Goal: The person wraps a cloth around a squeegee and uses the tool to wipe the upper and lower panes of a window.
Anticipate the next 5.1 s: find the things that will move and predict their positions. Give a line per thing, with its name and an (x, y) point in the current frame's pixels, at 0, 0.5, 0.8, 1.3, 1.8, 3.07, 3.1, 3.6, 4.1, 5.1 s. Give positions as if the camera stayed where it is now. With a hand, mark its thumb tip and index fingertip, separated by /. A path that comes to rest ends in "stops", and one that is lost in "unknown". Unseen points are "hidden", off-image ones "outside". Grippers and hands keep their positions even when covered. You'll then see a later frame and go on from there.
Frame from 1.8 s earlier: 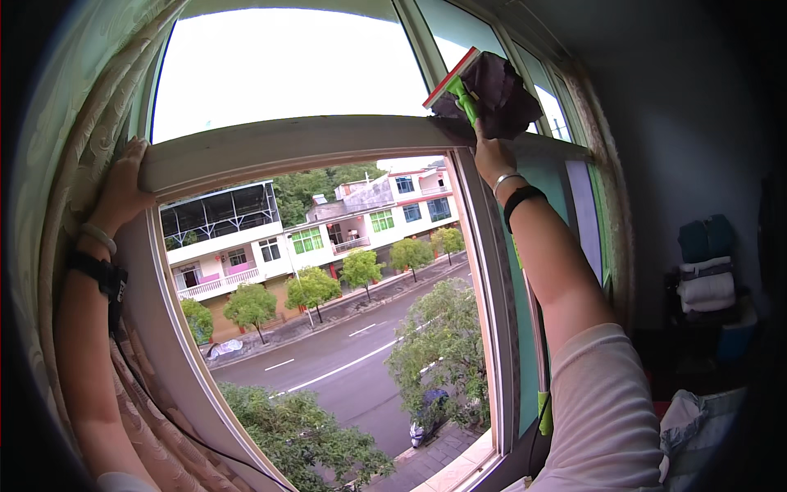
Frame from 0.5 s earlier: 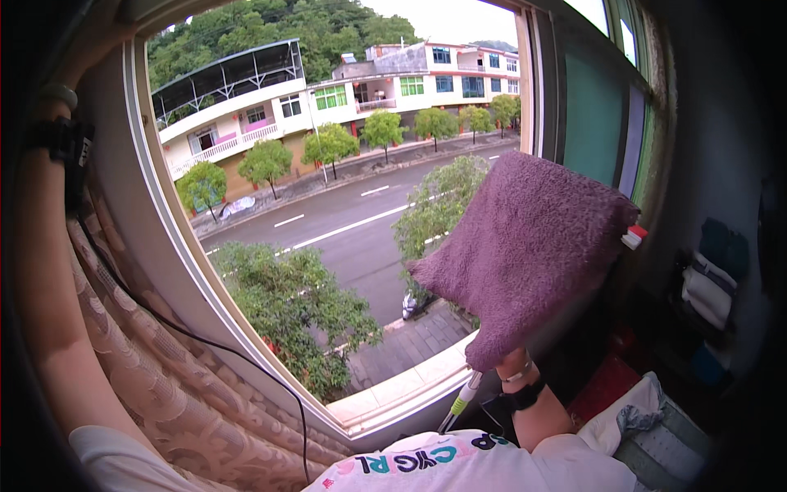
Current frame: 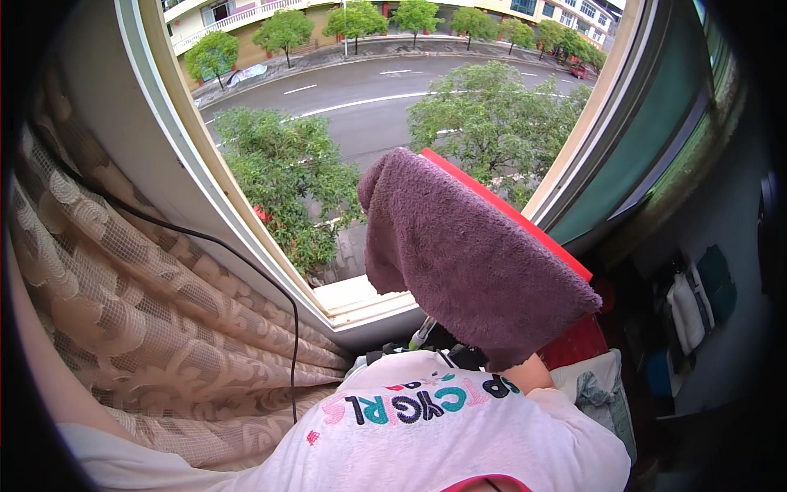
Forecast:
dark purple cloth: (473, 256) (425, 71) (571, 15) (570, 99) (287, 61) (348, 178) (348, 161) (288, 76) (290, 0) outside
long-handled green and silver squeegee: (423, 332) (407, 270) (403, 235) (391, 265) (377, 290) (374, 299) (376, 293) (342, 226) (357, 209) (378, 75)
right hand: (464, 285)/(446, 306) (454, 133)/(425, 194) (491, 54)/(430, 127) (427, 129)/(389, 161) (369, 187)/(326, 208) (360, 249)/(328, 234) (360, 248)/(329, 233) (362, 269)/(338, 247) (377, 298)/(376, 295) (386, 210)/(390, 214)

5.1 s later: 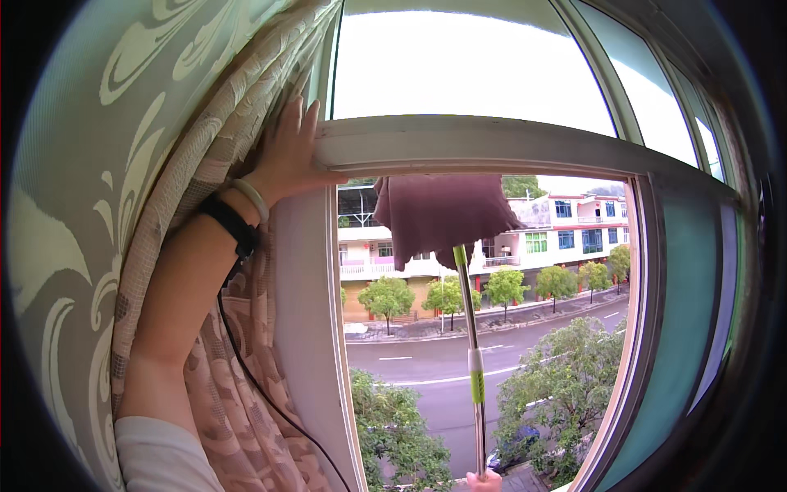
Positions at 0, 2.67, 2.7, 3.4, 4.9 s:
dark purple cloth: (443, 213) outside outside (477, 107) (532, 70)
long-handled green and silver squeegee: (475, 359) (456, 73) (454, 65) (508, 285) (558, 199)
left hand: (339, 177)/(318, 101) (334, 166)/(320, 115) (337, 164)/(322, 114) (351, 178)/(342, 115) (372, 154)/(387, 113)
right hand: (467, 471)/(471, 475) (467, 212)/(470, 217) (469, 179)/(471, 185) (500, 411)/(500, 409) (547, 329)/(550, 332)

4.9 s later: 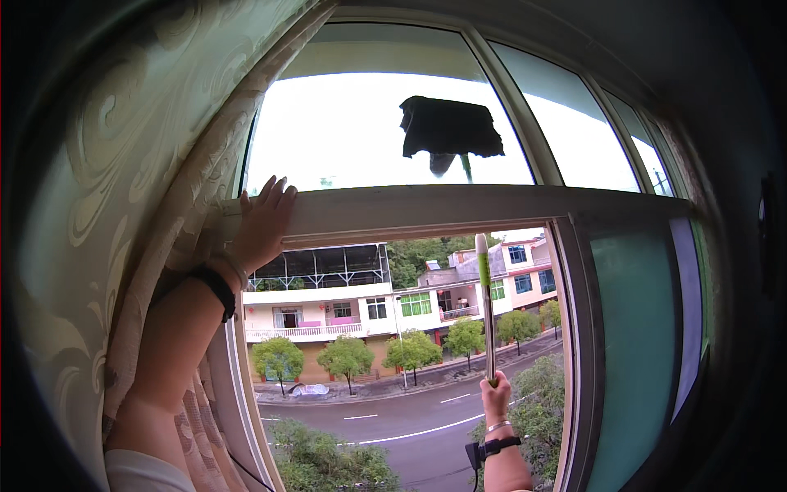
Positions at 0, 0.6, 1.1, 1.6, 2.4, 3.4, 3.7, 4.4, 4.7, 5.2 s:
dark purple cloth: (450, 128) (446, 69) (434, 47) (438, 55) (471, 149) (372, 152) (359, 94) (373, 152) (465, 148) (490, 161)
long-handled green and silver squeegee: (482, 252) (475, 143) (456, 108) (461, 121) (502, 276) (413, 294) (393, 178) (425, 294) (482, 281) (503, 308)
right hand: (484, 379)/(487, 381) (491, 257)/(496, 261) (470, 191)/(471, 190) (474, 220)/(474, 220) (501, 406)/(507, 407) (430, 433)/(438, 430) (426, 342)/(431, 340) (445, 427)/(450, 424) (465, 415)/(472, 416) (468, 436)/(473, 438)

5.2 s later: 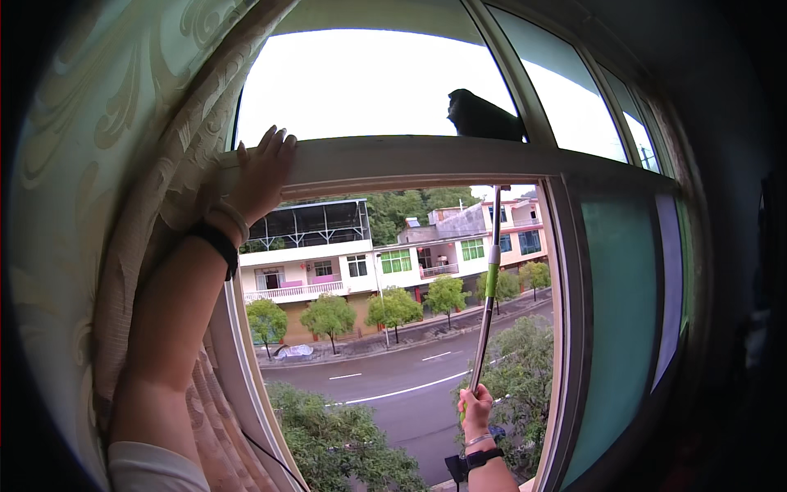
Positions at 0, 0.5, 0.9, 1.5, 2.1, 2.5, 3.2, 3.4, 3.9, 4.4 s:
dark purple cloth: (483, 119) (509, 199) (419, 249) (560, 130) (513, 81) (468, 116) (417, 4) outside outside outside
long-handled green and silver squeegee: (493, 262) (512, 299) (498, 386) (633, 345) (618, 226) (572, 238) (481, 38) (455, 15) (352, 19) (383, 20)
left hand: (279, 176)/(291, 137) (277, 179)/(292, 137) (278, 182)/(291, 138) (276, 177)/(293, 138) (281, 174)/(297, 136) (281, 173)/(296, 134) (280, 169)/(296, 135) (291, 165)/(299, 137) (287, 170)/(298, 141) (293, 167)/(302, 140)
right hand: (463, 389)/(468, 391) (481, 417)/(483, 422) (524, 489)/(530, 490) outside (638, 443)/(664, 402) (647, 423)/(652, 382) (557, 109)/(530, 69) (518, 72)/(496, 39) (441, 105)/(417, 60) (478, 107)/(463, 67)

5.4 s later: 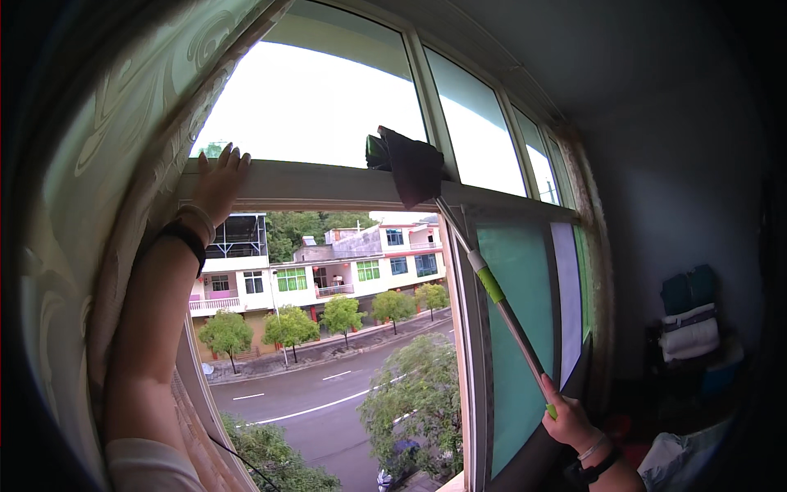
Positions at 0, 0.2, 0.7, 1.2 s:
dark purple cloth: (412, 165) (396, 139) (291, 30) (259, 65)
long-handled green and silver squeegee: (480, 264) (459, 230) (333, 64) (314, 129)
left hand: (226, 181)/(243, 155) (225, 180)/(247, 151) (227, 180)/(251, 140) (185, 205)/(192, 119)
right hand: (547, 408)/(549, 370) (530, 388)/(527, 347) (410, 168)/(394, 120) (429, 287)/(404, 235)

